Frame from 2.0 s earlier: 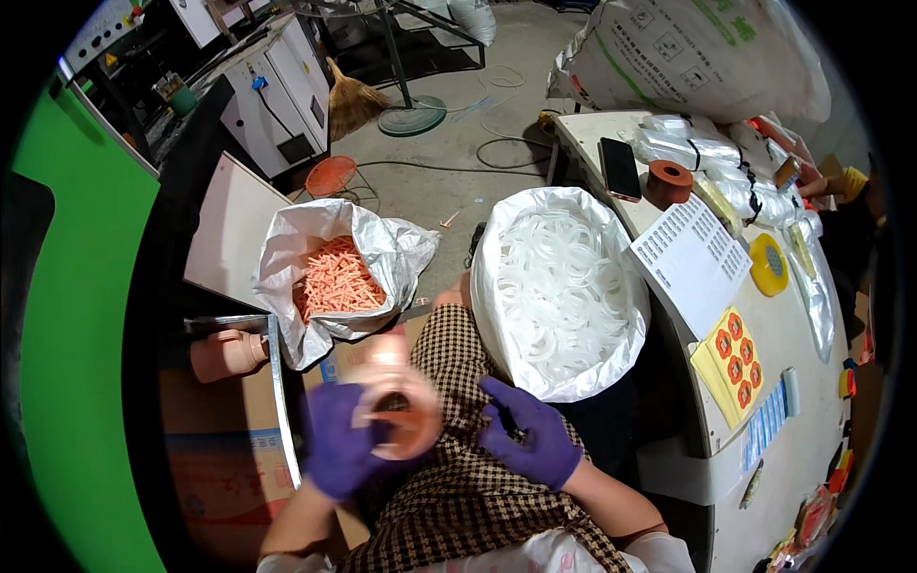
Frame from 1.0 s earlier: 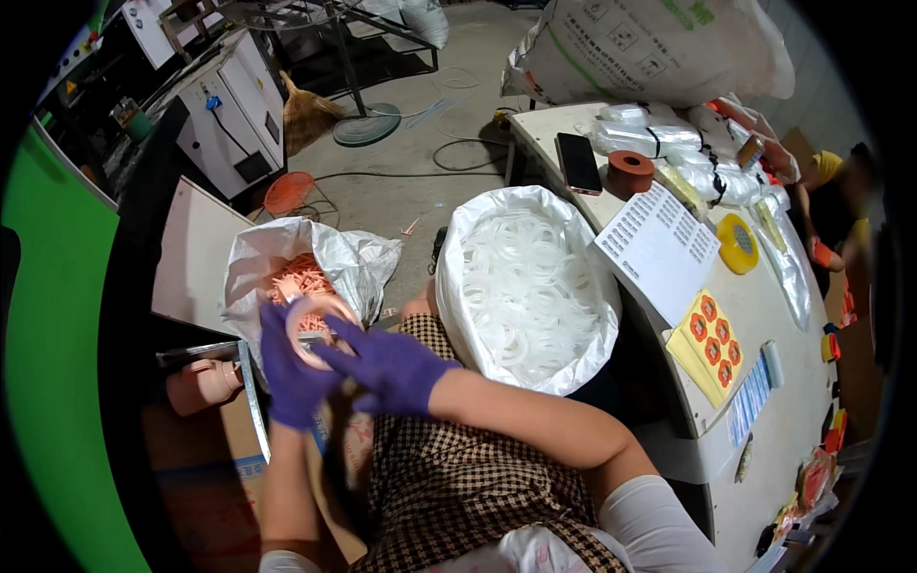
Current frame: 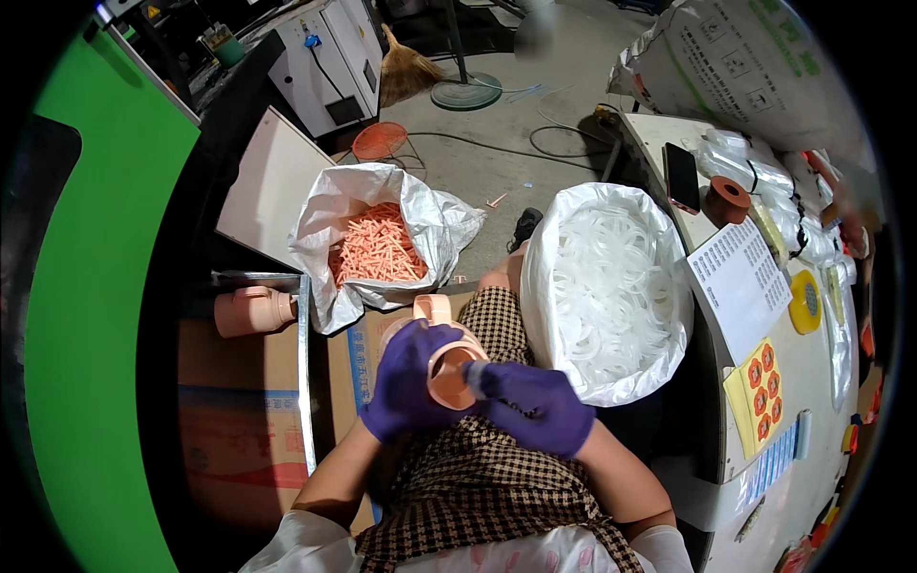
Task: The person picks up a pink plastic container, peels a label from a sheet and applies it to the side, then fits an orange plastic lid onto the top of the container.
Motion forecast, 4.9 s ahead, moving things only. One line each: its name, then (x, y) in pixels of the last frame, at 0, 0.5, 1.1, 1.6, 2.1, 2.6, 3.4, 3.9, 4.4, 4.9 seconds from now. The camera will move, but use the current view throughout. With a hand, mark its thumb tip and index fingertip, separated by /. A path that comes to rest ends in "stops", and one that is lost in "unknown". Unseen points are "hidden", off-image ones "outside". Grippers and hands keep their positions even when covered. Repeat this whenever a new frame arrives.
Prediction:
pink plastic jug with handle: (447, 365) (447, 347) (577, 340) (595, 370) (585, 379) (539, 355) (596, 392) (590, 406) (585, 405) (595, 393)
small blue label: hidden hidden hidden hidden (637, 332) (615, 378) (602, 432) (592, 462) (588, 464) hidden
left hand: (471, 391)/(461, 339) (483, 392)/(473, 347) (504, 450)/(520, 460) (547, 406)/(570, 443) (542, 418)/(569, 445) (522, 285)/(538, 258) (593, 293)/(605, 290) (590, 301)/(603, 301) (590, 306)/(599, 303) (562, 275)/(571, 262)
right hand: (491, 408)/(487, 390) (451, 377)/(446, 363) (739, 479)/(755, 474) (740, 481)/(746, 483) (639, 336)/(645, 329) (697, 412)/(727, 378) (840, 374)/(848, 347) unknown

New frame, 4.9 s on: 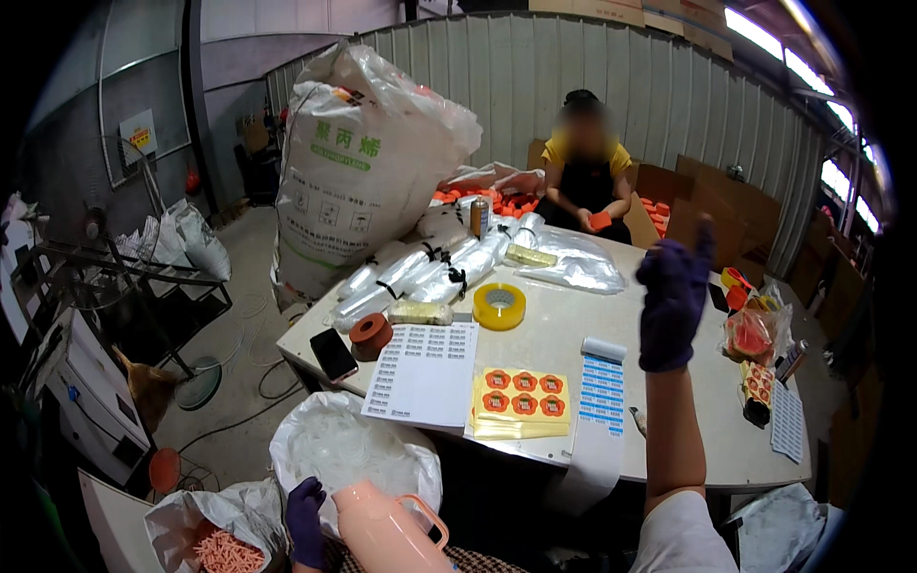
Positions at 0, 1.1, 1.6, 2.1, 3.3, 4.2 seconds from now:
small knife with wrapped handle: (639, 421) (639, 421) (639, 421) (646, 420) (591, 345) hidden
left hand: (308, 497)/(311, 482) outside/(455, 481) (465, 519)/(464, 459) (556, 456)/(561, 423) (549, 451)/(547, 418) (544, 446)/(547, 415)
right hand: (671, 257)/(696, 222) (749, 231)/(765, 207) (717, 315)/(719, 285) (639, 429)/(644, 413) (600, 336)/(594, 329) (560, 407)/(562, 400)

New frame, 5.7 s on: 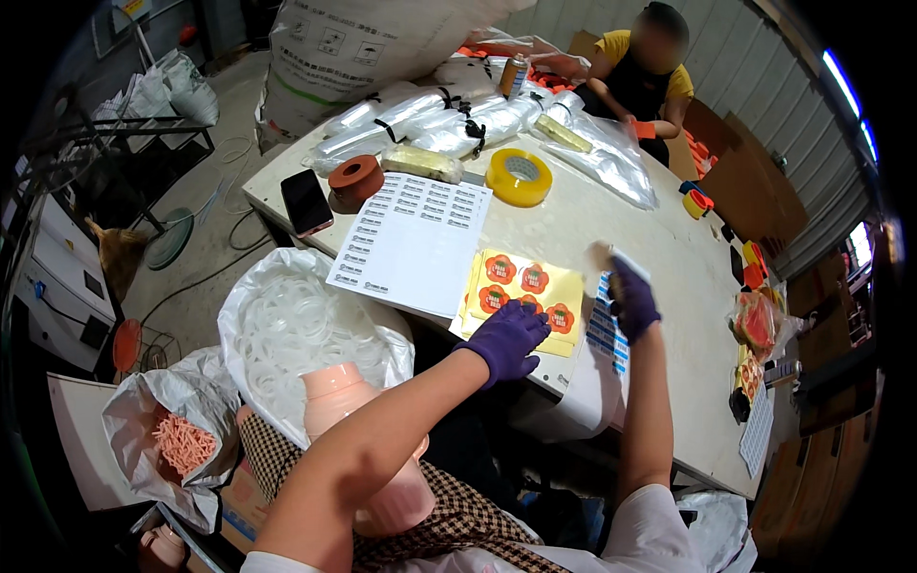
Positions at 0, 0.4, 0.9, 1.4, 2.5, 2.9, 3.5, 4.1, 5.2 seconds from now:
pink plastic jug with handle: (365, 447) (365, 447) (364, 449) (366, 450) (372, 449) (369, 452) (369, 453) (370, 458) (394, 446)
small knife with wrapped handle: (603, 256) hidden hidden hidden hidden (460, 505) (412, 493) hidden (436, 438)
orange flower-shaped sticker: hidden (522, 362) (386, 464) (386, 461) (393, 460) (372, 457) (379, 463) (403, 454) hidden
left hand: (536, 360)/(547, 326) (419, 312)/(426, 282) (304, 409)/(296, 374) (338, 428)/(329, 396) (388, 437)/(363, 399) (390, 454)/(355, 403) (329, 380)/(328, 353) (339, 375)/(326, 390) (362, 370)/(361, 356)
right hand: (616, 268)/(608, 263) (534, 386)/(536, 362) (416, 476)/(391, 476) (410, 486)/(396, 471) (406, 490)/(390, 463) (445, 525)/(418, 487) (411, 494)/(392, 466) (481, 294)/(480, 277) (437, 445)/(420, 424)

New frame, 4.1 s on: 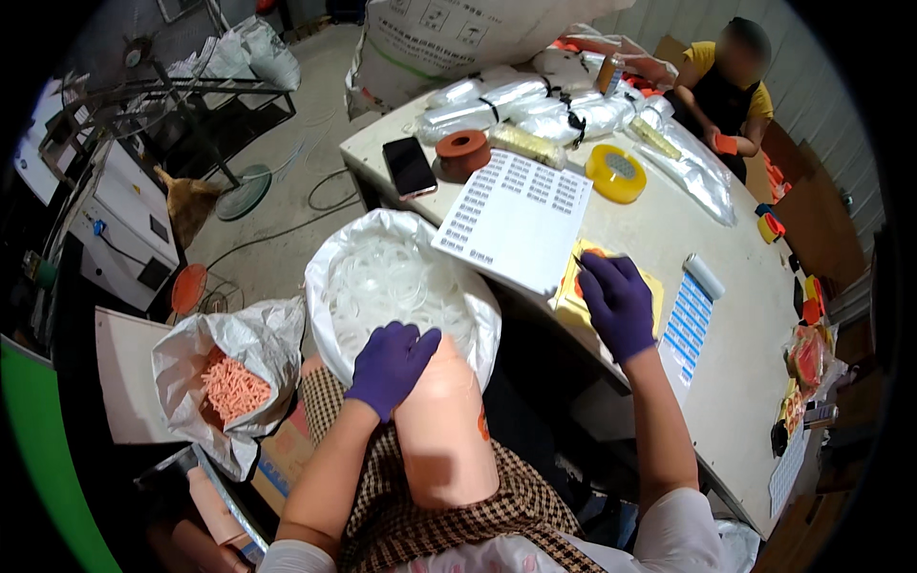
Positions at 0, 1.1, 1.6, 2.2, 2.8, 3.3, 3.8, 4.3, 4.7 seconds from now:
pink plastic jug with handle: (444, 427) (468, 419) (466, 417) (461, 421) (583, 368) hidden hidden hidden hidden
pink plastic jug with handle: (216, 506) (216, 506) (216, 506) (216, 506) (216, 506) (216, 506) (220, 503) (318, 470) (352, 448)
small knife with wrapped handle: hidden (534, 408) hidden hidden (656, 319) stops
orange flower-shaped sticker: (483, 425) hidden hidden hidden (601, 384) hidden hidden hidden hidden
thin pink plastic stick: hidden hidden hidden hidden hidden hidden hidden (405, 465) (410, 436)
left hand: (435, 340)/(417, 353) (458, 337)/(458, 324) (462, 337)/(459, 323) (447, 394)/(441, 331) (443, 359)/(442, 332) (308, 437)/(305, 426) (234, 515)/(244, 514) (248, 496)/(244, 480) (299, 408)/(311, 398)
right hand: (585, 281)/(586, 265) (521, 420)/(513, 396) (503, 424)/(487, 406) (594, 376)/(589, 341) (636, 389)/(622, 379) (641, 260)/(622, 243) (508, 356)/(499, 349) (412, 465)/(396, 422) (422, 457)/(404, 433)

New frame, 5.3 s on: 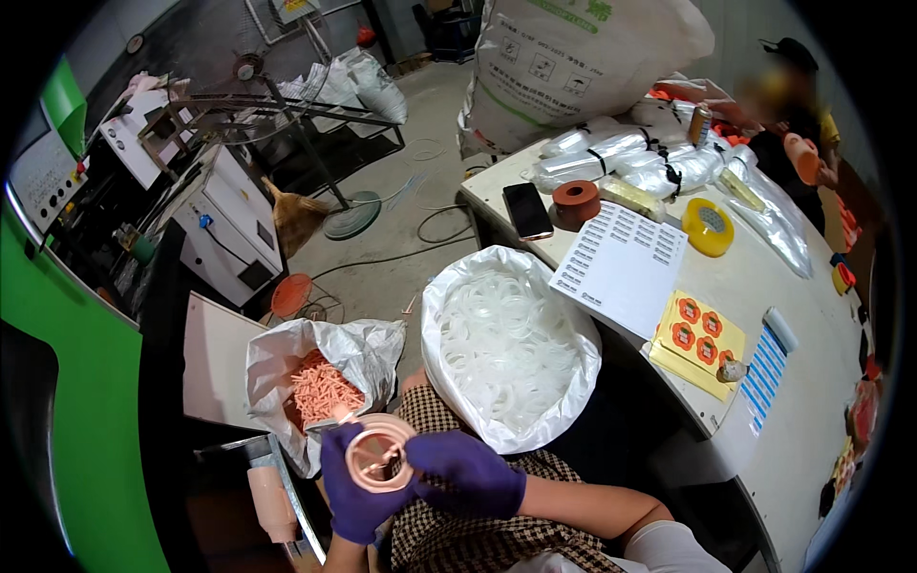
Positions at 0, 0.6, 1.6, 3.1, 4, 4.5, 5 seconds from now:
pink plastic jug with handle: (380, 453) (349, 433) (377, 471) (505, 409) (503, 412) (515, 417) (511, 419)
small blue label: hidden hidden hidden hidden hidden (590, 349) (520, 360)
left hand: (417, 474)/(369, 429) (364, 436)/(323, 417) (404, 489)/(372, 459) (499, 510)/(514, 487) (498, 500)/(528, 490) (495, 464)/(531, 483) (486, 482)/(513, 484)
right hand: (417, 492)/(394, 459) (386, 475)/(356, 446) (457, 495)/(457, 484) (751, 436)/(765, 420) (752, 431)/(759, 430) (595, 381)/(597, 373) (521, 363)/(523, 335)

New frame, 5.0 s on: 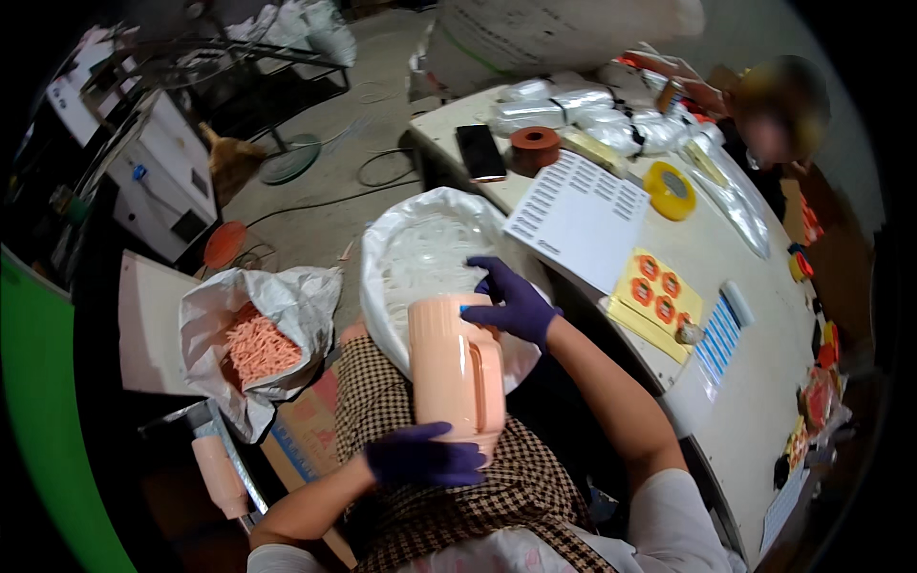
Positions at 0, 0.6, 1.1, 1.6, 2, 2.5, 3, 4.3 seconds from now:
pink plastic jug with handle: (456, 372) (452, 401) (475, 399) stops
small knife with wrapped handle: (688, 334) (688, 334) (692, 322) (689, 328) hidden hidden hidden (520, 429)
orange flower-shaped sticker: (683, 321) (683, 321) (683, 321) (683, 321) hidden hidden hidden (486, 410)
left hand: (437, 443)/(464, 443) (422, 330)/(437, 322) (597, 351)/(620, 321) (635, 359)/(647, 321) (637, 359)/(649, 320) (637, 359)/(649, 319) (636, 357)/(650, 317) (483, 392)/(471, 323)
right hand: (468, 312)/(468, 282) (652, 372)/(658, 350) (683, 330)/(696, 327) (687, 340)/(693, 331) (668, 324)/(672, 308) (664, 315)/(665, 303) (668, 308)/(668, 299) (511, 443)/(501, 424)

